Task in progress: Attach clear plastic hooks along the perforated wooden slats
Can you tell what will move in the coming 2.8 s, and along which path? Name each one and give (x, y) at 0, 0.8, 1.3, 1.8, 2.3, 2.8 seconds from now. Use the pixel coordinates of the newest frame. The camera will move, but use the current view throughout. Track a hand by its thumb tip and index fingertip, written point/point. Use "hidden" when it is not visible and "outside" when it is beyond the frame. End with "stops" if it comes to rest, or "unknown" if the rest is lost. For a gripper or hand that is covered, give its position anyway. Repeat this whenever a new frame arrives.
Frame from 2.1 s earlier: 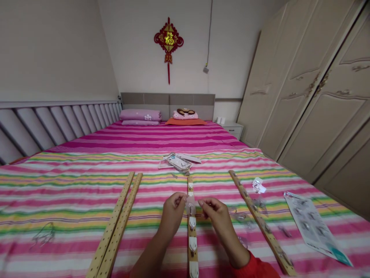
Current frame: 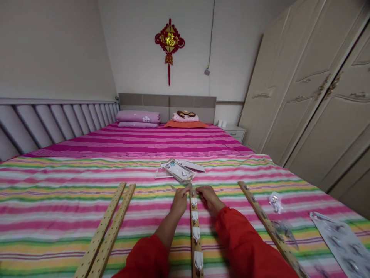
left hand: (185, 194)/(191, 188) (186, 193)/(191, 187) (185, 193)/(191, 185) (183, 190)/(188, 187) (181, 192)/(186, 187) (174, 190)/(176, 191)

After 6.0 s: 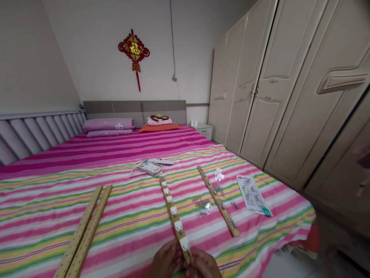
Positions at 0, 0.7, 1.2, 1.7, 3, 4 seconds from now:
wooden slat with white hooks: (174, 214) (213, 200) stops
clear plastic adhesive hook: (162, 180) (195, 167) stops
left hand: (178, 244)/(182, 241) (193, 230)/(195, 223) (206, 224)/(202, 200) (214, 210)/(213, 201) (212, 205)/(211, 197) (206, 200)/(207, 203)
right hand: (190, 255)/(184, 254) (236, 232)/(232, 232) (235, 226)/(232, 228) (235, 226)/(232, 226) (238, 228)/(235, 227) (235, 231)/(235, 227)

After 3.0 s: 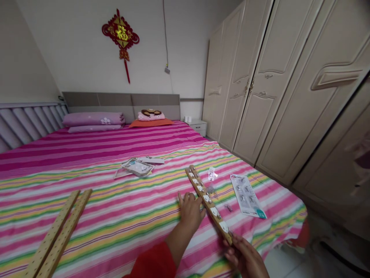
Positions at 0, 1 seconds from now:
left hand: (203, 210)/(203, 201) (197, 205)/(198, 208)

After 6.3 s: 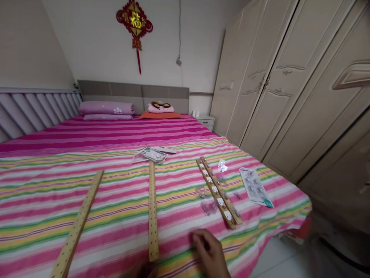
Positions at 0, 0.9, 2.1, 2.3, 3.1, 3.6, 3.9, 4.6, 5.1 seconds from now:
clear plastic adhesive hook: (212, 208) (212, 208) (219, 201) (218, 199) (175, 235) (166, 241) (161, 245) (154, 250) (160, 248)
right hand: (195, 236)/(192, 236) (218, 212)/(217, 214) (224, 202)/(223, 202) (223, 201)/(223, 204) (183, 242)/(186, 245) (173, 246)/(174, 248) (167, 253)/(169, 255) (172, 260)/(171, 254) (164, 257)/(165, 260)

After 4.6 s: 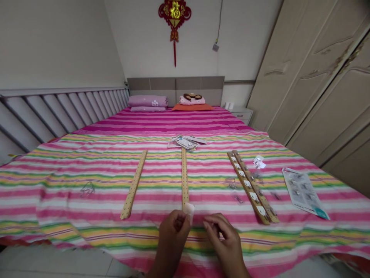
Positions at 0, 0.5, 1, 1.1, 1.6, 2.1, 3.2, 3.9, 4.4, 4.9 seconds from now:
clear plastic adhesive hook: (239, 199) (239, 199) (239, 199) (239, 199) (239, 199) (239, 199) (239, 199) (239, 199) (237, 198) (229, 195)
left hand: (192, 216)/(188, 224) (195, 223)/(194, 226) (185, 221)/(184, 218) (183, 216)/(182, 216) (182, 213)/(180, 211) (182, 212)/(182, 209) (182, 212)/(186, 207) unknown
right hand: (204, 221)/(203, 219) (199, 217)/(198, 222) (198, 208)/(201, 216) (197, 207)/(199, 214) (191, 208)/(193, 213) (191, 208)/(192, 213) (190, 207)/(196, 214) (238, 199)/(235, 199) (241, 198)/(239, 202) (233, 199)/(232, 203)

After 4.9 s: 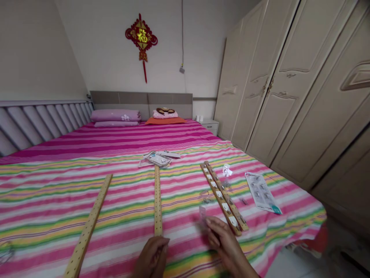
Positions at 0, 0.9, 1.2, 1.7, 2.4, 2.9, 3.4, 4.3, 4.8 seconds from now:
clear plastic adhesive hook: (203, 215) (160, 238) (158, 244) (155, 251) (158, 246) (160, 223) (159, 224) stops
left hand: (169, 247)/(171, 244) (158, 250)/(155, 247) (151, 254)/(154, 255) (149, 239)/(148, 247) (158, 230)/(158, 236) (149, 208)/(153, 203) (148, 227)/(152, 223) (152, 228)/(160, 219) (153, 226)/(160, 221)
right hand: (206, 219)/(207, 224) (165, 238)/(165, 244) (163, 240)/(165, 252) (157, 259)/(162, 268) (166, 243)/(169, 250) (165, 223)/(168, 228) stops

